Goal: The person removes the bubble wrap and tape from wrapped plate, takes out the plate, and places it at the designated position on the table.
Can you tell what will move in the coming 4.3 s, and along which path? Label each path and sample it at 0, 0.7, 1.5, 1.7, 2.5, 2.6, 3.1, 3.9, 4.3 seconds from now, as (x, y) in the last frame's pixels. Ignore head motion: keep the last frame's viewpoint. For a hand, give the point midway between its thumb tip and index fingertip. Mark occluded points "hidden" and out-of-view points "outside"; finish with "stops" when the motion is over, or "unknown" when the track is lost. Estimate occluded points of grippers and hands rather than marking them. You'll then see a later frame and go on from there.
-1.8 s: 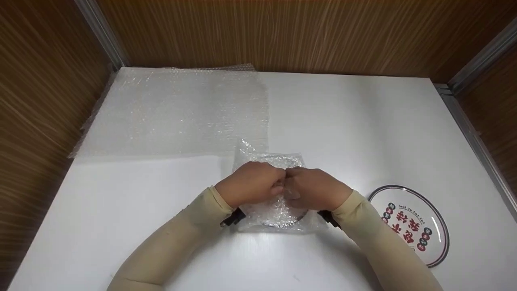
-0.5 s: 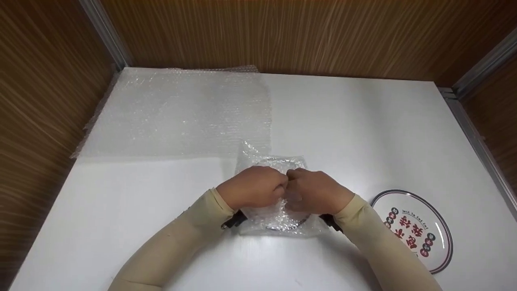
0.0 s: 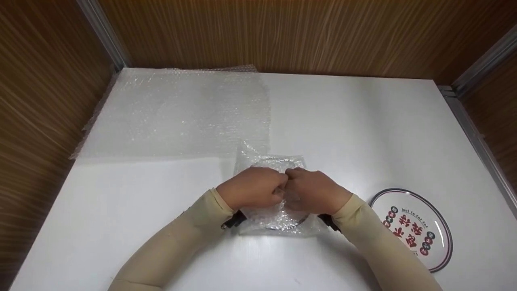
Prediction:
clear bubble wrap sheet: (279, 205) (276, 204) (267, 197) (264, 195) (252, 196) (252, 196) (248, 195) (249, 195) (258, 196)
left hand: (280, 191) (279, 186) (251, 175) (231, 174) (183, 177) (181, 181) (174, 189) (198, 172) (255, 188)
right hand: (298, 199) (289, 199) (291, 198) (289, 196) (289, 195) (289, 195) (289, 194) (290, 190) (293, 188)

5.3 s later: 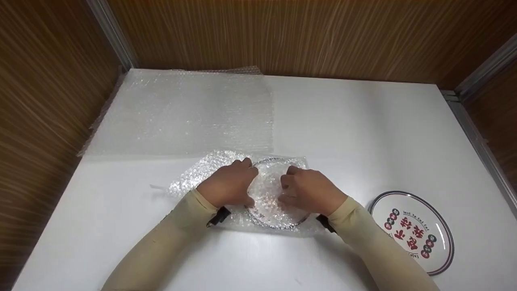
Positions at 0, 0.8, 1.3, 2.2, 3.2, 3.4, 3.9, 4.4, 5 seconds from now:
right hand: (288, 194) (292, 188) (291, 189) (292, 186) (290, 191) (291, 189) (303, 183) (342, 174) (338, 166)

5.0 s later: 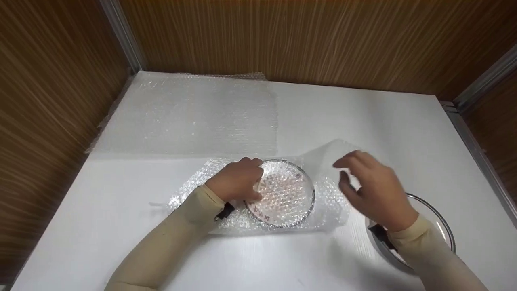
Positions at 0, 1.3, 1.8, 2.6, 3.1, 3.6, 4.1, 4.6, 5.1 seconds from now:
clear bubble wrap sheet: (273, 195) (271, 195) (272, 195) (276, 195) (276, 195) (281, 195) (275, 190) (272, 183) (273, 183)
left hand: (261, 193) (261, 190) (260, 190) (272, 197) (270, 198) (277, 204) (284, 213) (289, 207) (285, 200)
right hand: (343, 167) (331, 169) (331, 170) (300, 184) (323, 173) (309, 204) (305, 218) (296, 222) (297, 221)

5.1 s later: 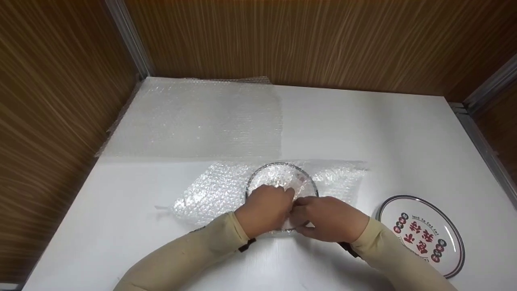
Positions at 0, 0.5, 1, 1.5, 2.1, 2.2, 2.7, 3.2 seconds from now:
clear bubble wrap sheet: (276, 186) (276, 184) (277, 184) (280, 190) (284, 193) (284, 191) (284, 179) (285, 179)
left hand: (289, 203) (289, 200) (290, 202) (297, 190) (300, 166) (302, 155) (284, 114) (283, 113)

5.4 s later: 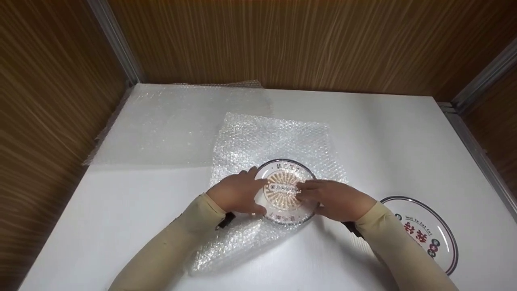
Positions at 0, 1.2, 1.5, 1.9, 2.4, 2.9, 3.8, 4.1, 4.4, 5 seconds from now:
clear bubble wrap sheet: (275, 184) (272, 186) (273, 186) (272, 187) (272, 192) (274, 195) (276, 197) (276, 197) (277, 197) (283, 197)
left hand: (271, 198) (274, 201) (271, 203) (265, 206) (274, 200) (274, 199) (274, 200) (274, 200) (274, 200) (268, 178)
right hand: (310, 203) (282, 180) (275, 189) (277, 190) (294, 208) (328, 238) (331, 244) (331, 245) (336, 226) (322, 176)

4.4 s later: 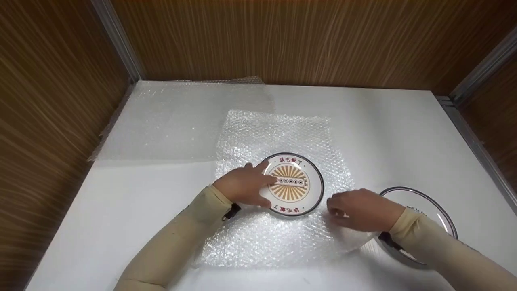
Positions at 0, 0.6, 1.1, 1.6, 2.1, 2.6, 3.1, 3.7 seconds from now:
plate with orange sunburst pattern: (289, 184) (289, 183) (289, 184) (288, 184) (289, 184) (288, 185) (288, 185) (301, 164)
left hand: (278, 193) (272, 172) (264, 182) (261, 175) (264, 176) (265, 175) (263, 177) (258, 175)
right hand: (338, 216) (324, 169) (319, 173) (319, 173) (321, 173) (320, 173) (320, 174) (331, 148)

